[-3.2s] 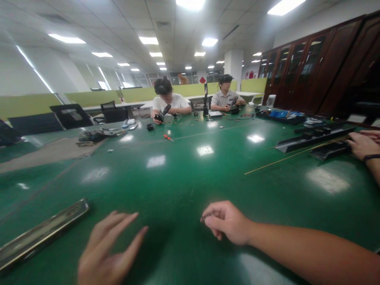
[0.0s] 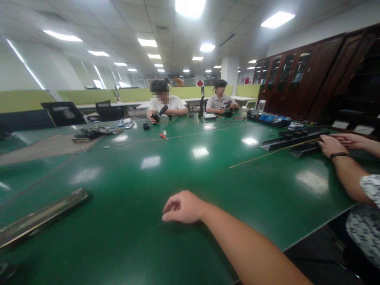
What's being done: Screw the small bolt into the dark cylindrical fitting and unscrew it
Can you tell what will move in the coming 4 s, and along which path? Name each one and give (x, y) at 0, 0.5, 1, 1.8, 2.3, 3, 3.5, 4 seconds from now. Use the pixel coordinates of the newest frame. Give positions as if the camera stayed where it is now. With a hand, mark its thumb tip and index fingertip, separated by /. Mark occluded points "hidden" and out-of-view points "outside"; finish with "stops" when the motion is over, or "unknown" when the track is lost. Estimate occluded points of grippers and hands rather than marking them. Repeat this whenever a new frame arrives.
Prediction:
dark cylindrical fitting: hidden hidden (107, 203) (167, 220) (170, 221) (168, 220) (168, 220) (166, 218)
right hand: (161, 223)/(163, 216) (161, 225)/(163, 217) (175, 184)/(173, 195) (175, 224)/(176, 216) (180, 223)/(179, 220) (181, 221)/(183, 219) (179, 223)/(181, 219) (180, 219)/(183, 216)

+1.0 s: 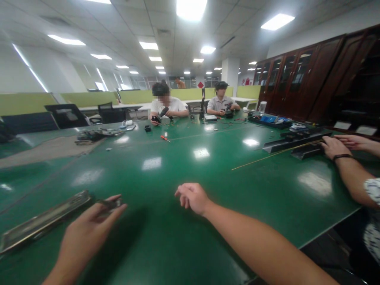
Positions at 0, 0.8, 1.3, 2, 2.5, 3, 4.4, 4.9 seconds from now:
dark cylindrical fitting: (110, 207) (171, 224) (173, 224) (171, 224) (171, 224) (169, 221) (165, 217) (164, 215)
left hand: (139, 203)/(132, 197) (175, 226)/(181, 211) (179, 226)/(179, 217) (177, 227)/(177, 216) (176, 228)/(176, 217) (175, 224)/(174, 214) (171, 222)/(169, 211) (169, 218)/(169, 206)
right hand: (178, 187)/(176, 198) (179, 227)/(179, 219) (184, 226)/(182, 223) (184, 224)/(186, 222) (183, 226)/(185, 223) (183, 222)/(186, 220) (185, 217)/(187, 214) (185, 215)/(188, 212)

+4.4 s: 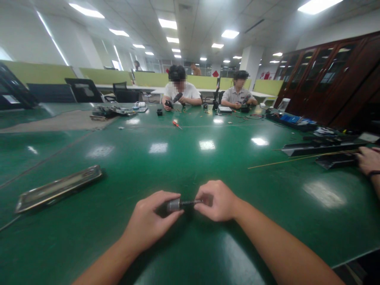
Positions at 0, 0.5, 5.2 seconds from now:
left hand: (180, 211)/(180, 200) (179, 206)/(179, 194) (149, 189)/(139, 178)
right hand: (196, 209)/(198, 206) (196, 207)/(199, 204) (194, 196)/(191, 185)

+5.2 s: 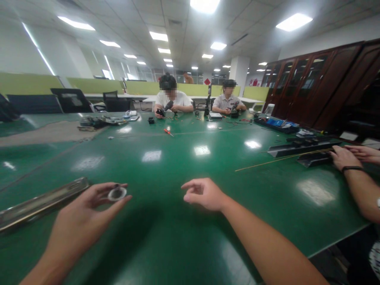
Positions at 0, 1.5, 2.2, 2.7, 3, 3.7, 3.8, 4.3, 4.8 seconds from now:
dark cylindrical fitting: (118, 193) (169, 225) (168, 224) (166, 223) (166, 223) (164, 219) (163, 218) (162, 217) (161, 215)
left hand: (138, 198)/(128, 188) (175, 230)/(175, 222) (173, 228)/(173, 220) (171, 227)/(171, 219) (171, 227)/(170, 219) (169, 223)/(168, 215) (169, 223)/(168, 214) (167, 222)/(166, 213) (167, 220)/(165, 211)
right hand: (182, 202)/(180, 192) (179, 230)/(179, 228) (180, 229)/(179, 225) (181, 227)/(180, 224) (181, 226)/(180, 222) (183, 221)/(183, 217) (184, 220)/(183, 216) (185, 217)/(184, 214) (186, 216)/(185, 212)

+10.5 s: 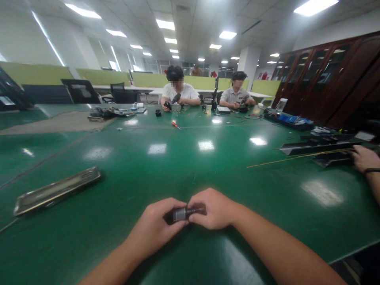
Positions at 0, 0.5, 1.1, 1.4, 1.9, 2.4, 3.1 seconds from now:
dark cylindrical fitting: (180, 215) (180, 214) (179, 213) (179, 214) (178, 213) (173, 210) (172, 207)
left hand: (186, 219)/(187, 211) (186, 219)/(186, 211) (185, 219)/(186, 210) (185, 219)/(185, 210) (184, 218)/(185, 209) (179, 214)/(180, 204) (177, 213)/(177, 201)
right hand: (191, 221)/(188, 216) (189, 219)/(186, 217) (190, 219)/(186, 216) (188, 219)/(186, 217) (189, 217)/(188, 214) (190, 214)/(190, 211) (193, 211)/(193, 208)

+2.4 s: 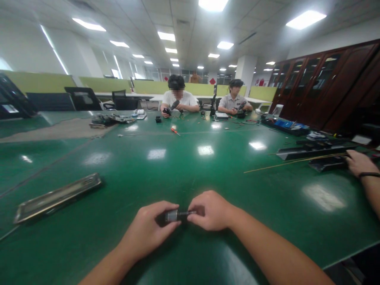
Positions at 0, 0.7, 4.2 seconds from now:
right hand: (189, 220)/(189, 217) (192, 218)/(191, 214) (208, 196)/(198, 192)

